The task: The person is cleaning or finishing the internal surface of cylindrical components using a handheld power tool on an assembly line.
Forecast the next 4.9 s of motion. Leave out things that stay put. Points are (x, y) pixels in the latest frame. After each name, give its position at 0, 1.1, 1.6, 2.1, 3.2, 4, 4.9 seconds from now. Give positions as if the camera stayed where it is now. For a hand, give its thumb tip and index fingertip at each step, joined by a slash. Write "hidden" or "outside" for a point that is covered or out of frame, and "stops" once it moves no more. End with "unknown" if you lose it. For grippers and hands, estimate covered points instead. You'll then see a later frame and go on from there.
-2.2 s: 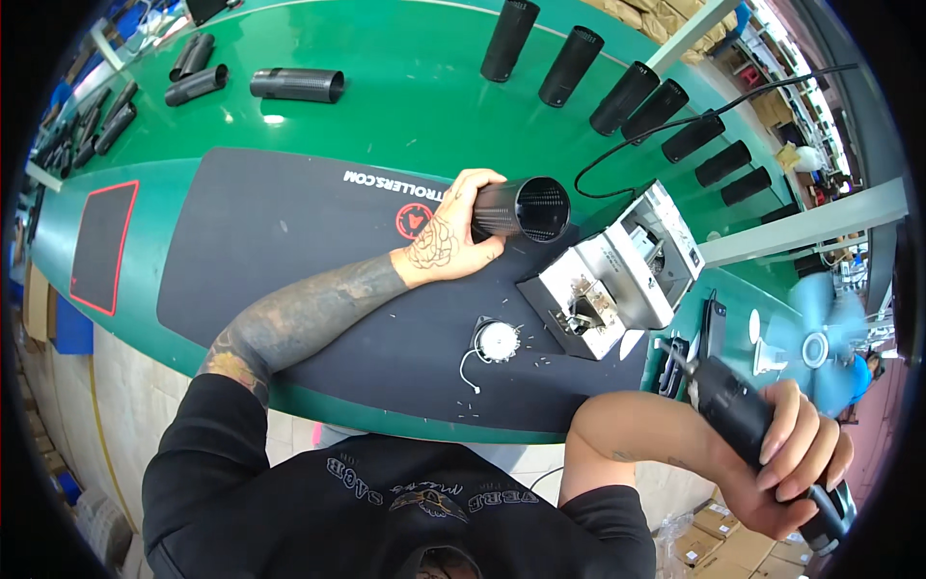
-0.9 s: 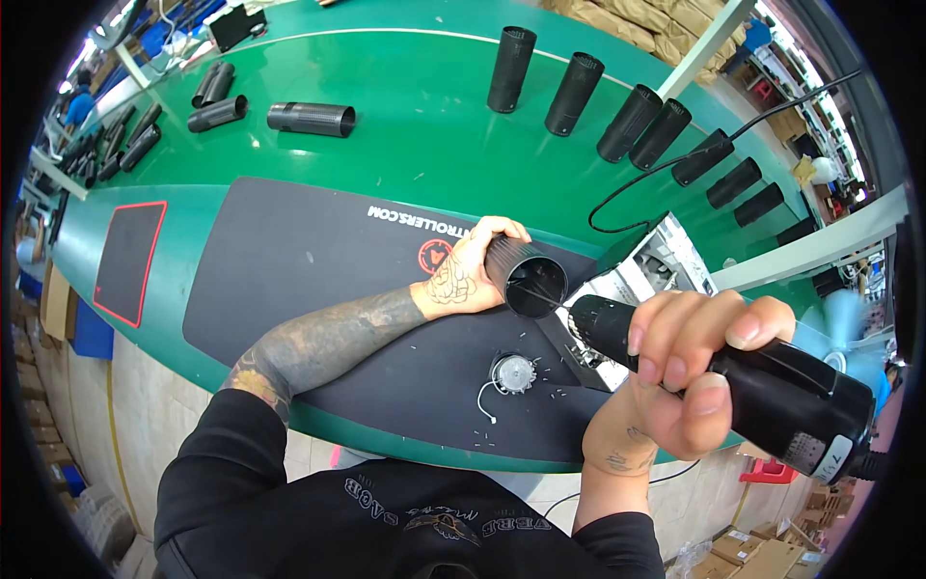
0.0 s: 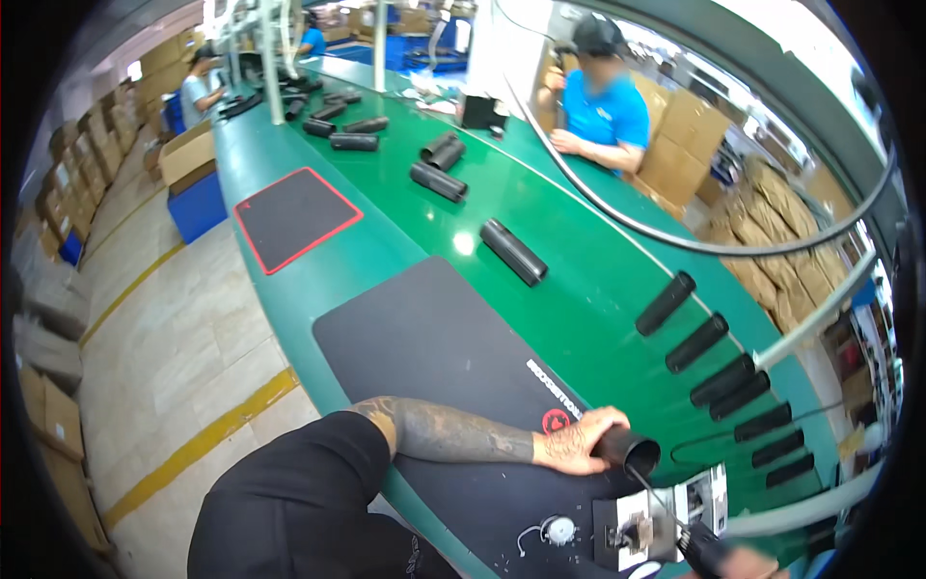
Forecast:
black electric screwdriver: (712, 556) (704, 563) (701, 502) (698, 501) outside hidden (700, 574)
black perforated tube: (625, 449) (602, 450) (603, 451) (604, 451) (553, 325) (545, 343) (545, 343)
black perforated tube: (696, 343) (696, 343) (696, 343) (696, 343) (696, 343) (711, 379) (630, 475)
right hand: (694, 567)/(723, 548) outside (689, 512)/(718, 491) (679, 508)/(709, 492) unknown

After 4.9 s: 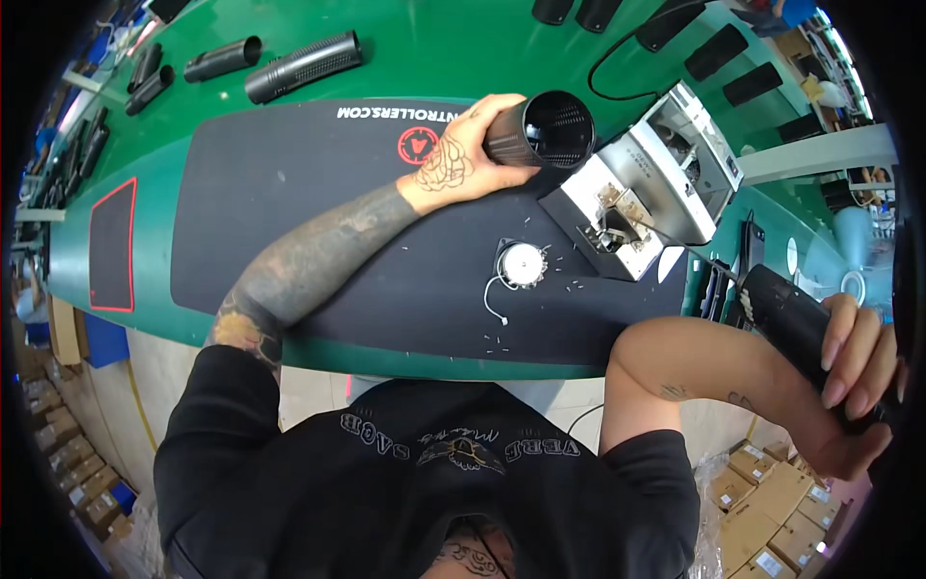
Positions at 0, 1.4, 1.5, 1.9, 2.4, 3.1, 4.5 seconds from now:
black electric screwdriver: (810, 340) (790, 244) (801, 244) (830, 278) hidden (880, 288) (756, 216)
black perforated tube: (538, 132) (545, 159) (545, 157) (546, 153) (600, 154) (604, 158) (538, 148)
left hand: (526, 172)/(526, 104) (529, 182)/(542, 125) (530, 181)/(543, 124) (529, 183)/(541, 123) (544, 180)/(564, 127) (540, 170)/(564, 121) (520, 171)/(533, 119)

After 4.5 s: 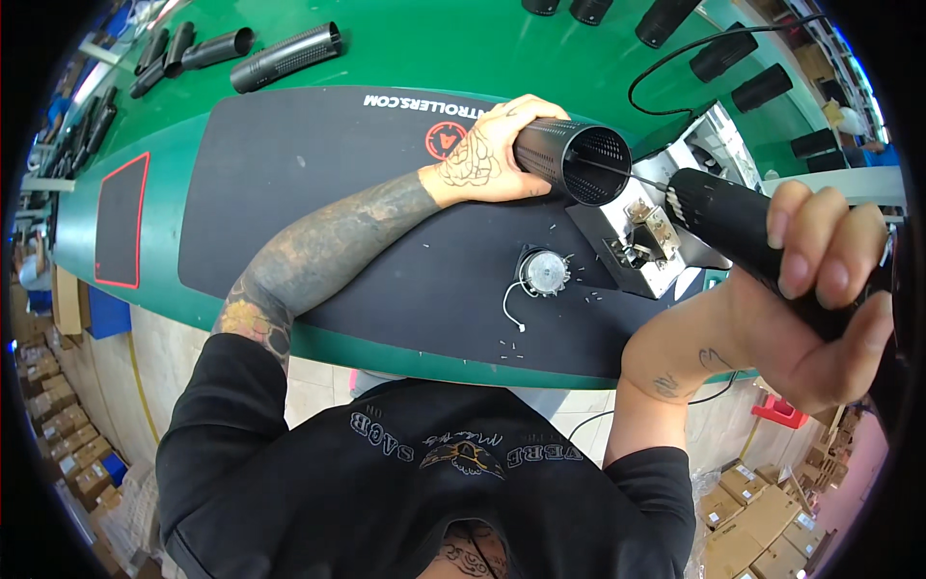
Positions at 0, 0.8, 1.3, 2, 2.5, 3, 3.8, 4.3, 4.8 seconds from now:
black electric screwdriver: (789, 253) (834, 386) (812, 360) (780, 238) (813, 297) (825, 339) (817, 244) (857, 264) (881, 395)
black perforated tube: (572, 158) (561, 103) (557, 149) (564, 148) (551, 101) (559, 125) (555, 139) (548, 116) (376, 19)
left hand: (547, 177)/(565, 125) (540, 148)/(538, 88) (549, 168)/(547, 107) (547, 154)/(555, 108) (544, 150)/(533, 87) (540, 148)/(540, 89) (546, 145)/(540, 91) (537, 138)/(539, 79) (358, 26)/(362, 8)

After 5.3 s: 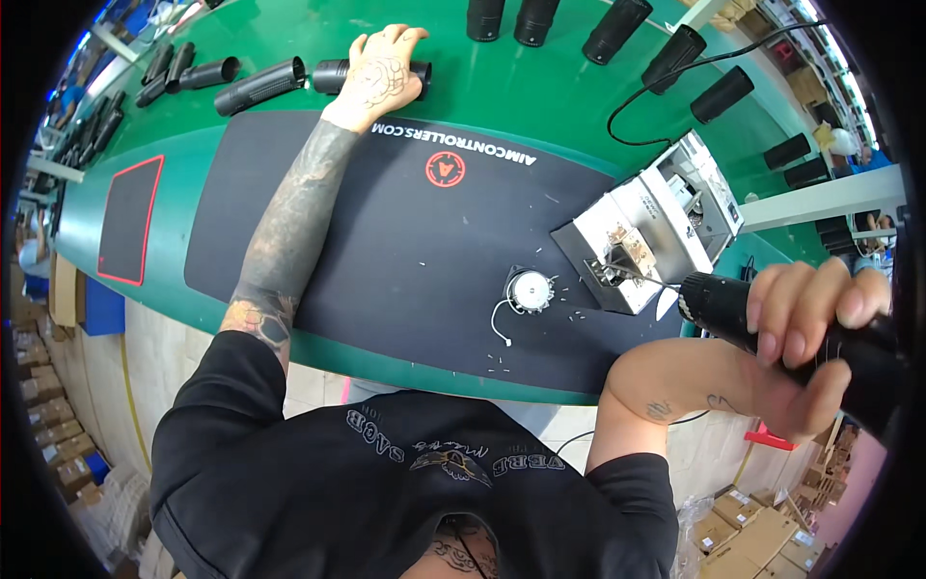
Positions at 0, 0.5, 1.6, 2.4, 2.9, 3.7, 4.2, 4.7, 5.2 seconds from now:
black electric screwdriver: (796, 340) (862, 355) (814, 359) (738, 197) (783, 371) (779, 382) (720, 259) (714, 249) (708, 238)
black perforated tube: (370, 78) (332, 78) stops
black perforated tube: (537, 17) (537, 17) (544, 180) (551, 197) (540, 156) (546, 182) (547, 183) stops
left hand: (405, 68)/(425, 36) (530, 56)/(515, 18) (534, 187)/(535, 131) (529, 200)/(542, 149) (521, 187)/(521, 132) (523, 207)/(528, 150) stops

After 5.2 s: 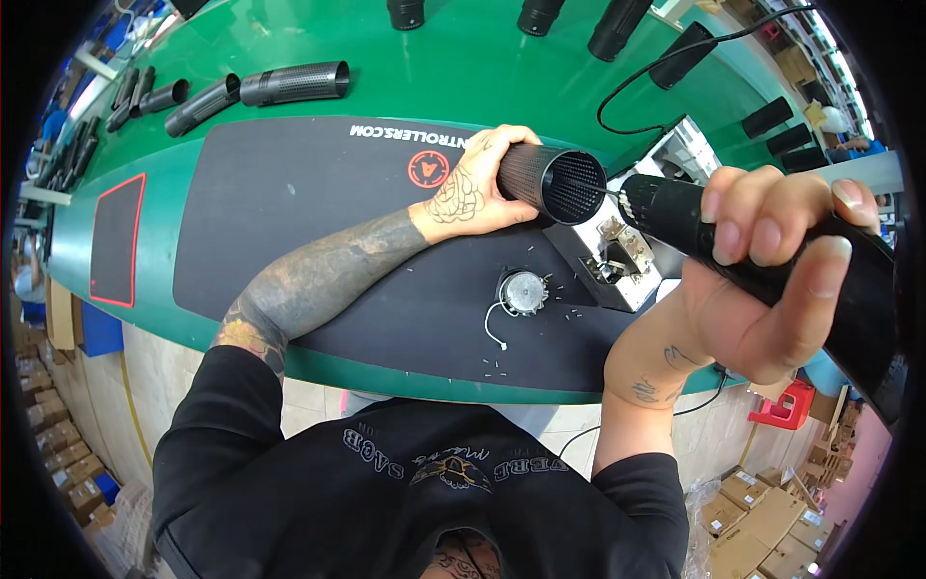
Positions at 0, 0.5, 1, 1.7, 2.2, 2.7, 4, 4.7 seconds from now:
black electric screwdriver: (767, 253) (782, 246) (778, 344) (747, 308) (696, 224) (789, 372) (738, 255) (764, 290)
black perforated tube: (553, 182) (551, 175) (539, 149) (543, 179) (546, 176) (541, 143) (537, 177) (546, 155)
left hand: (529, 207)/(538, 147) (534, 203)/(538, 142) (527, 185)/(522, 125) (532, 197)/(523, 141) (531, 198)/(519, 138) (520, 182)/(511, 123) (528, 186)/(520, 131) (520, 165)/(520, 120)
right hand: (831, 276)/(848, 180) (836, 256)/(842, 198) (843, 456)/(873, 365) (820, 452)/(835, 429) (798, 254)/(787, 162) (843, 484)/(853, 446) (782, 304)/(813, 201) (789, 296)/(829, 232)

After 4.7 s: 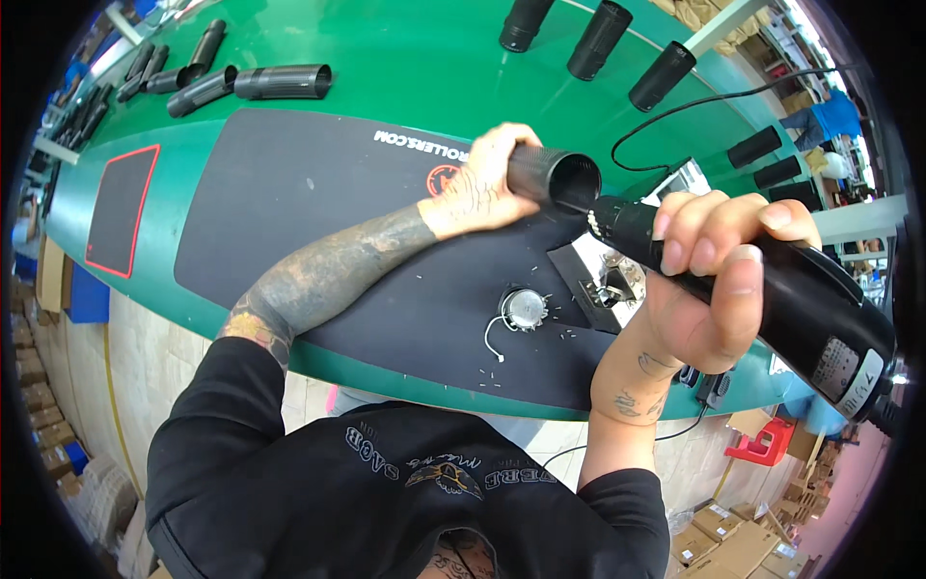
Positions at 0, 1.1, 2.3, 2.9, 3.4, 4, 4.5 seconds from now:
black electric screwdriver: (745, 282) (840, 358) (831, 419) (845, 461) (762, 360) (732, 256) (742, 242)
black perforated tube: (554, 177) (374, 54) stops
black perforated tube: (599, 41) (599, 41) (599, 41) (601, 43) (550, 217) stops
left hand: (531, 183)/(534, 140) (224, 550)/(357, 483) (615, 91)/(612, 92) (619, 86)/(593, 63) (534, 231)/(553, 183) unknown

